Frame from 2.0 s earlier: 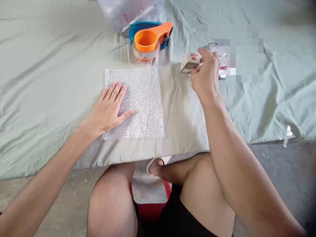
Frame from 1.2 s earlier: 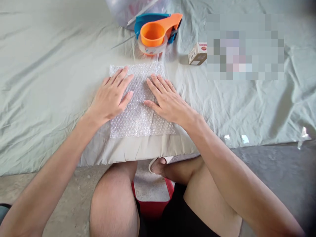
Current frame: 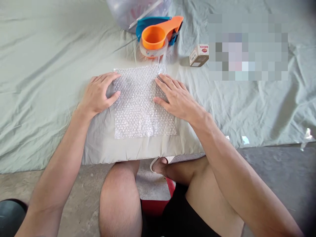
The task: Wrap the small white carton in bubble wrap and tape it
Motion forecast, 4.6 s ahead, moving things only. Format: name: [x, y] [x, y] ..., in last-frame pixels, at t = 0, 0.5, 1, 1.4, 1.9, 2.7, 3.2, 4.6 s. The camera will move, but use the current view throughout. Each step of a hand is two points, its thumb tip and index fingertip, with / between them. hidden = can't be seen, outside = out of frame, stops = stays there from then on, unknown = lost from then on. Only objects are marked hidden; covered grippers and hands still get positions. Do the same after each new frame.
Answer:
small white carton with red logo: [199, 55] [199, 55] [196, 64] [145, 86] [138, 95] [142, 92] stops
left hand: [119, 91]/[120, 78] [121, 93]/[125, 79] [121, 93]/[124, 79] [123, 92]/[122, 80] [122, 93]/[125, 80] [121, 93]/[124, 80] [121, 93]/[124, 80] [117, 92]/[115, 64]
right hand: [152, 99]/[152, 79] [188, 65]/[196, 43] [188, 63]/[195, 54] [147, 90]/[151, 53] [142, 102]/[135, 71] [144, 100]/[143, 70] [146, 101]/[139, 90] [151, 102]/[139, 92]

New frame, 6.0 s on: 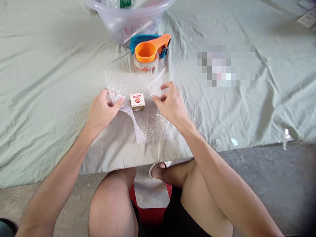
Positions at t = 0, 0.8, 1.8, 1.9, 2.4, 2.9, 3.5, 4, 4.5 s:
bubble wrap sheet: [142, 110] [142, 108] [144, 116] [145, 117] [144, 118] [141, 100] [138, 93] [137, 100] [137, 99]
right hand: [153, 97]/[159, 91] [139, 100]/[134, 103] [140, 99]/[138, 98] [144, 100]/[140, 101] [151, 109]/[137, 104] [143, 100]/[142, 102] [135, 87]/[148, 81] [136, 89]/[136, 100] [135, 89]/[134, 90]

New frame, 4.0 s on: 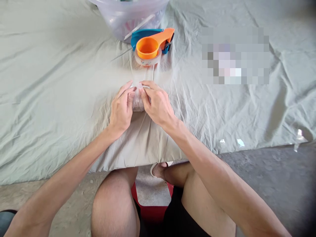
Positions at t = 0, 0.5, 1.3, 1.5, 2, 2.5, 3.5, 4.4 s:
bubble wrap sheet: [138, 99] [138, 98] [134, 97] [135, 96] [139, 98] [142, 118] [141, 113] [145, 117]
left hand: [134, 90]/[137, 90] [141, 104]/[137, 90] [137, 99]/[137, 88] [135, 97]/[134, 87] [138, 89]/[139, 82] [141, 120]/[144, 96] [138, 123]/[150, 120] [142, 128]/[152, 117]
right hand: [137, 88]/[137, 99] [136, 87]/[135, 89] [137, 91]/[132, 98] [137, 91]/[133, 99] [138, 96]/[133, 96] [142, 123]/[134, 107] [150, 121]/[143, 121] [216, 161]/[231, 151]

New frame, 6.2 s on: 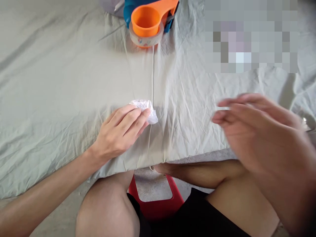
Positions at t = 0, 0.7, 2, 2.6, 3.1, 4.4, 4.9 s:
left hand: [145, 118]/[152, 111] [143, 120]/[152, 113] [141, 115]/[145, 114] [143, 118]/[140, 106] [142, 117]/[148, 113] [140, 117]/[143, 115] [140, 115]/[143, 115]
right hand: [230, 110]/[242, 110] [136, 88]/[128, 85] unknown

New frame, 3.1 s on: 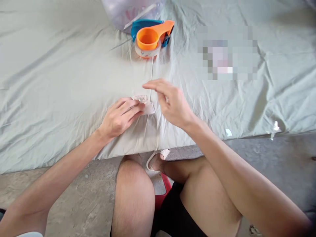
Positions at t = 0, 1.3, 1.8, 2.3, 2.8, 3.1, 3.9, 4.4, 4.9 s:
left hand: [142, 110]/[147, 106] [140, 110]/[143, 109] [141, 109]/[143, 109] [140, 109]/[137, 110] [142, 109]/[140, 107] [143, 110]/[142, 108] [141, 111]/[142, 106] [132, 111]/[134, 86] [138, 115]/[140, 91]
right hand: [160, 94]/[140, 91] [140, 99]/[132, 96] [141, 95]/[136, 98] [141, 98]/[137, 100] [142, 100]/[137, 100] [140, 98]/[137, 100] [139, 99]/[137, 100] [158, 80]/[143, 79] [147, 117]/[139, 91]

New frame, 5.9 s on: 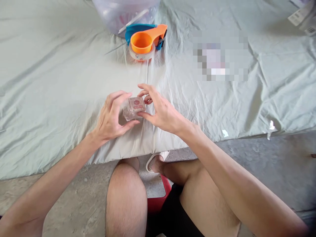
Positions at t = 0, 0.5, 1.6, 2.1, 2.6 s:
left hand: [140, 121]/[133, 95] [138, 117]/[133, 102] [138, 119]/[133, 98] stops
right hand: [140, 113]/[134, 91] [139, 110]/[133, 111] [141, 108]/[139, 114] [144, 105]/[137, 100] [144, 101]/[139, 109]

